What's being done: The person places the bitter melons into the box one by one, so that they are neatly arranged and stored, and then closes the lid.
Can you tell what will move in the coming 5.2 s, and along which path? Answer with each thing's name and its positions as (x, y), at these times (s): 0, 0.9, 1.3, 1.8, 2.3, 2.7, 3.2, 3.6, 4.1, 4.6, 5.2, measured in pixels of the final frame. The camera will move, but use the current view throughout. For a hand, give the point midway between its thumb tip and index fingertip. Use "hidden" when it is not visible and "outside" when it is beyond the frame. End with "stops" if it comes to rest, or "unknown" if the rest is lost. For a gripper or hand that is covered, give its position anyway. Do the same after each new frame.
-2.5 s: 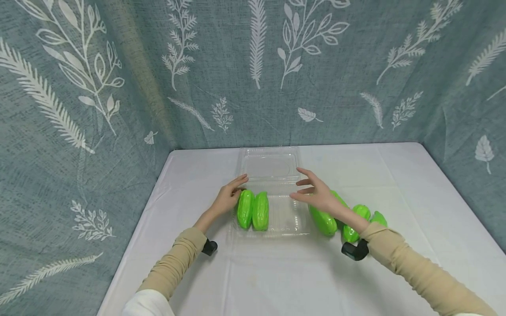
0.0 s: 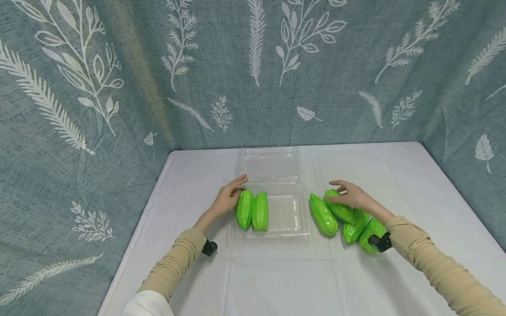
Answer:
green bitter melon: (339, 206) (340, 206) (341, 205) (340, 203) (342, 202) (344, 200) (346, 192) (349, 185) (348, 180) (338, 179) (325, 179)
right hand: (316, 190) (319, 193) (319, 193) (319, 190) (321, 190) (324, 186) (326, 177) (332, 169) (334, 164) (324, 165) (313, 165)

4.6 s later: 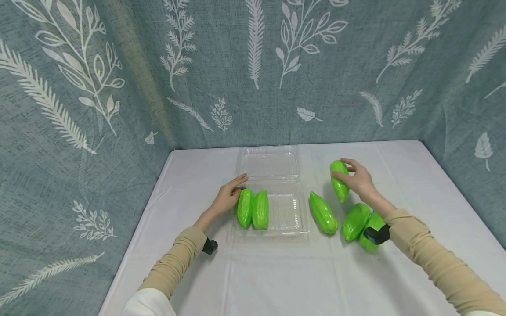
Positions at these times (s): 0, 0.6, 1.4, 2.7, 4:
green bitter melon: (340, 180) (327, 180) (309, 185) (288, 190) (281, 210)
right hand: (325, 165) (314, 165) (296, 170) (276, 175) (267, 194)

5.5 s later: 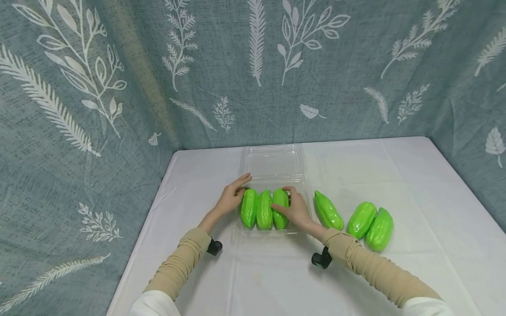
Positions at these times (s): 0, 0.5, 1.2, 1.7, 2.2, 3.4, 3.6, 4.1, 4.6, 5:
right hand: (267, 195) (268, 195) (269, 194) (271, 190) (274, 189) (307, 172) (315, 170) (335, 170) (356, 172) (366, 178)

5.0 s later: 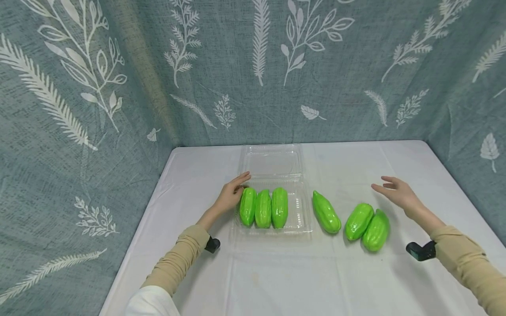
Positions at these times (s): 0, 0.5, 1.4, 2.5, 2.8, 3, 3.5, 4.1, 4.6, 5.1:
green bitter melon: (376, 231) (376, 231) (376, 231) (381, 225) (381, 215) (381, 210) (383, 199) (375, 199) (367, 196) (361, 193)
right hand: (365, 180) (363, 201) (362, 211) (365, 206) (369, 195) (370, 190) (371, 182) (366, 181) (359, 179) (352, 175)

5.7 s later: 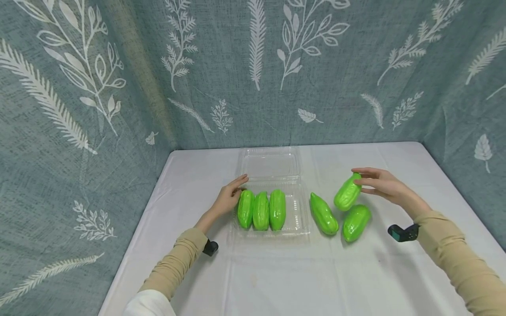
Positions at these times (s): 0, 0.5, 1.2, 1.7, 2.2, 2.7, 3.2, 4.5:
green bitter melon: (348, 192) (336, 192) (318, 192) (306, 193) (296, 201) (293, 208) stops
right hand: (340, 175) (328, 175) (310, 174) (297, 176) (285, 182) (280, 190) (278, 191) (277, 193)

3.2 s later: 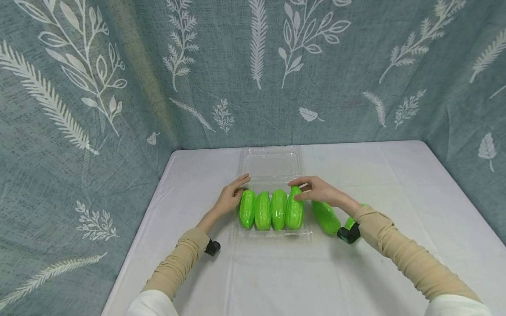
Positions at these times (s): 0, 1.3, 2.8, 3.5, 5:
right hand: (280, 191) (279, 193) (280, 189) (295, 186) (340, 179)

